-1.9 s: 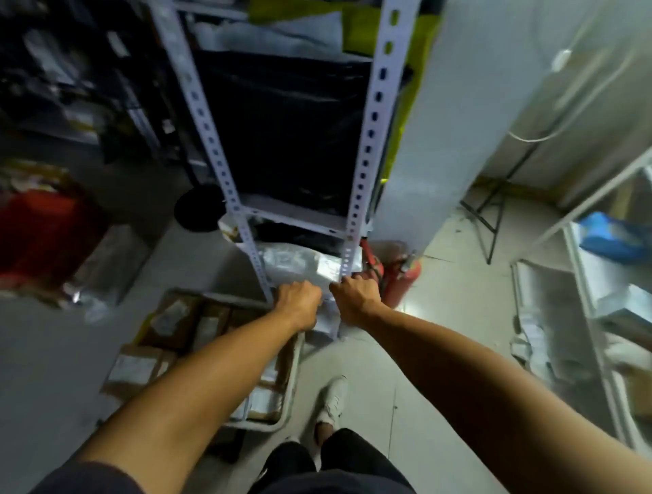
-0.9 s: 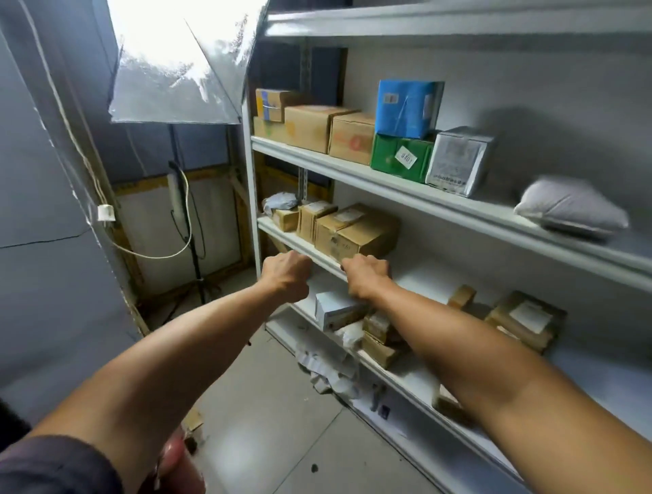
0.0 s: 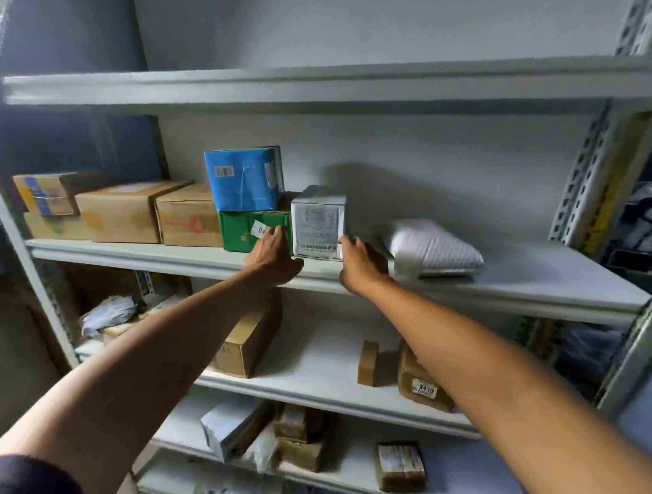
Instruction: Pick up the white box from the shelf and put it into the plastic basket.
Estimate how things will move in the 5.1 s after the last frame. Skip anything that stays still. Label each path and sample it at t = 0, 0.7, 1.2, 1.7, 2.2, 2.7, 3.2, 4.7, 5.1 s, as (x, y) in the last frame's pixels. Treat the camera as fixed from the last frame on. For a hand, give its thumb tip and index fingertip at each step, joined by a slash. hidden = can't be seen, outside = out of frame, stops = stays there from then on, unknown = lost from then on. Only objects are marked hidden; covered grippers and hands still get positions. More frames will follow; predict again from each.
white cardboard box: (318, 222) (320, 218) (326, 227) (309, 228) (308, 245) (295, 267) (247, 324) outside hidden
left hand: (301, 261)/(285, 234) (323, 224)/(297, 200) (329, 220)/(293, 196) (237, 213)/(271, 242) (259, 274)/(261, 258) (256, 330)/(241, 248) (178, 347)/(204, 270) unknown
right hand: (349, 273)/(342, 247) (323, 256)/(332, 230) (314, 288)/(328, 222) (327, 232)/(350, 227) (326, 237)/(318, 250) (328, 297)/(342, 264) (313, 298)/(292, 310) outside unknown

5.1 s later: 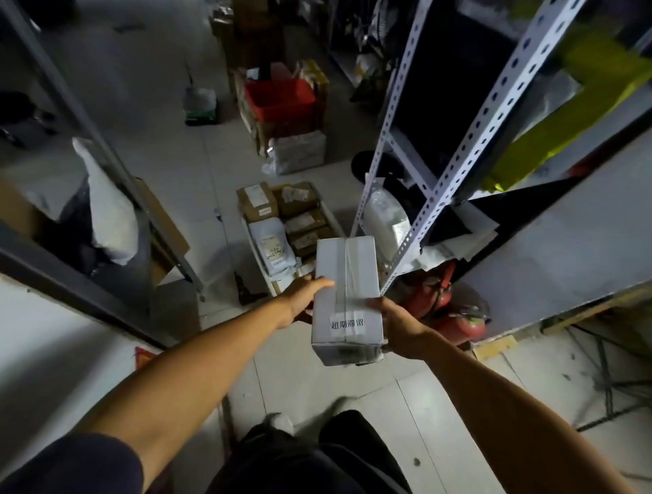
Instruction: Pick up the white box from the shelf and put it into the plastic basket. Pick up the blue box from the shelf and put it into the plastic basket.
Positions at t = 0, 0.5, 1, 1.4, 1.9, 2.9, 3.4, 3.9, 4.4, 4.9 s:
white cardboard box: (347, 297) (308, 272) (308, 258) (300, 260) (297, 271) (298, 247) (298, 247) hidden hidden hidden
left hand: (334, 282)/(332, 288) (298, 264)/(298, 250) (292, 268)/(287, 266) (285, 268)/(273, 262) (282, 275)/(269, 267) (296, 227)/(306, 224) (405, 215)/(414, 220) (614, 318)/outside outside unknown
right hand: (363, 305)/(357, 310) (313, 286)/(324, 277) (304, 257)/(323, 271) (290, 264)/(311, 275) (291, 278)/(295, 285) (327, 238)/(330, 231) (411, 241)/(422, 236) outside outside unknown

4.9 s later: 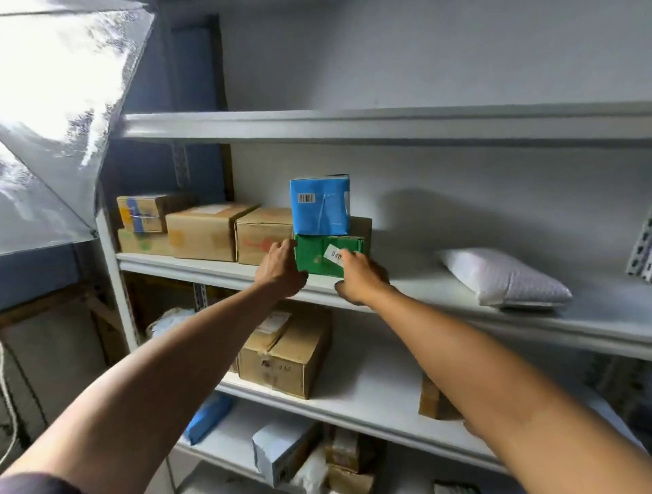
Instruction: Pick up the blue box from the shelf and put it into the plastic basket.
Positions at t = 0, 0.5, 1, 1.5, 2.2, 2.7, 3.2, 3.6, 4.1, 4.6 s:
blue and teal box: (320, 205) (316, 200) (312, 201) (308, 206) (306, 241) (283, 304) (279, 322) (261, 340) (237, 351) (217, 355)
left hand: (305, 271)/(294, 244) (313, 227)/(300, 206) (309, 193)/(291, 201) (276, 183)/(288, 222) (271, 248)/(277, 245) (251, 251)/(258, 253) (255, 281)/(259, 309) (222, 324)/(226, 324) (208, 329)/(204, 319) (181, 345)/(192, 353)
right hand: (336, 286)/(337, 259) (320, 230)/(357, 188) (313, 215)/(343, 198) (332, 182)/(335, 216) (341, 204)/(323, 234) (285, 261)/(304, 247) (279, 283)/(296, 263) (274, 303)/(282, 292) (242, 314)/(251, 311) (219, 316)/(231, 331)

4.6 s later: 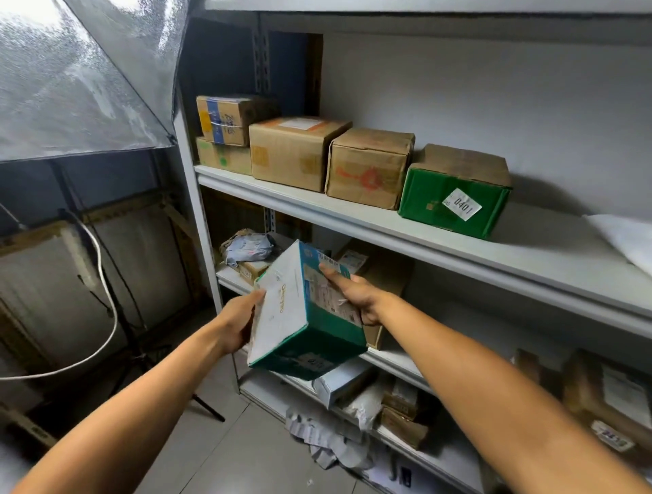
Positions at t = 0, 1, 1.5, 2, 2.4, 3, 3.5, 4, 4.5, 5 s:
blue and teal box: (306, 311) (288, 302) (302, 338) outside outside hidden hidden hidden hidden hidden
left hand: (266, 292)/(277, 301) (260, 289)/(249, 285) (260, 347)/(250, 351) outside/(306, 466) outside unknown
right hand: (317, 272)/(319, 284) (319, 306)/(304, 321) (343, 322)/(325, 324) (340, 472)/(293, 431) outside unknown

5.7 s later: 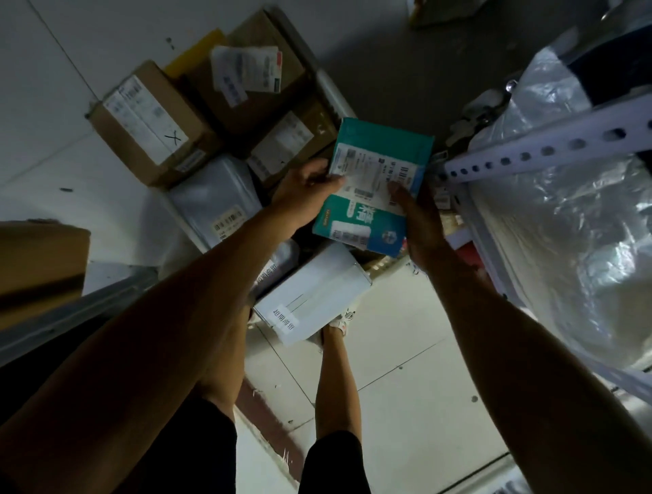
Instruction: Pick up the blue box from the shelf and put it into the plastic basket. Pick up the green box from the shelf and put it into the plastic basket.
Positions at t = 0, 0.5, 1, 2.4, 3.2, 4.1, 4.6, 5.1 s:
blue and teal box: (373, 186) (358, 189) (369, 190) (371, 233) (457, 413) hidden hidden hidden
left hand: (342, 179)/(337, 174) (330, 173)/(333, 166) (339, 196)/(329, 183) (356, 253)/(341, 257) (479, 355)/(439, 302) unknown
right hand: (384, 187)/(393, 176) (357, 198)/(391, 178) (362, 188)/(388, 179) (365, 241)/(404, 193) (562, 388)/(559, 312) unknown

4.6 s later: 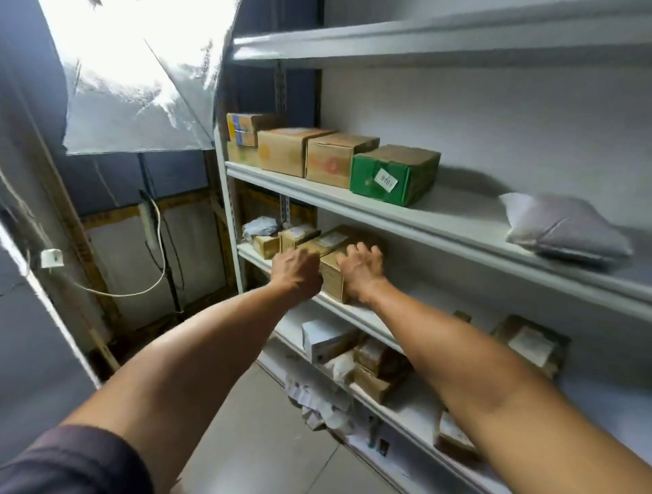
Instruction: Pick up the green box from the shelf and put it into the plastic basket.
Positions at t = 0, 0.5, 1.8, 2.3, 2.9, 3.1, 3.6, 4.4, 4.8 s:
green cardboard box: (394, 174) (394, 174) (389, 177) (384, 190) (356, 219) (335, 232) (299, 234) (268, 256) (257, 272)
left hand: (318, 269)/(311, 266) (357, 208)/(348, 193) (355, 151)/(356, 173) (352, 178)/(353, 190) (316, 234)/(313, 197) (297, 226)/(289, 186) (255, 212)/(259, 208) (241, 234)/(243, 236) (228, 274)/(235, 270)
right hand: (351, 271)/(341, 256) (392, 231)/(390, 210) (421, 178)/(418, 198) (419, 177)/(420, 190) (395, 187)/(380, 215) (370, 199)/(350, 218) (326, 229)/(317, 231) (292, 244)/(297, 244) (278, 243)/(284, 240)

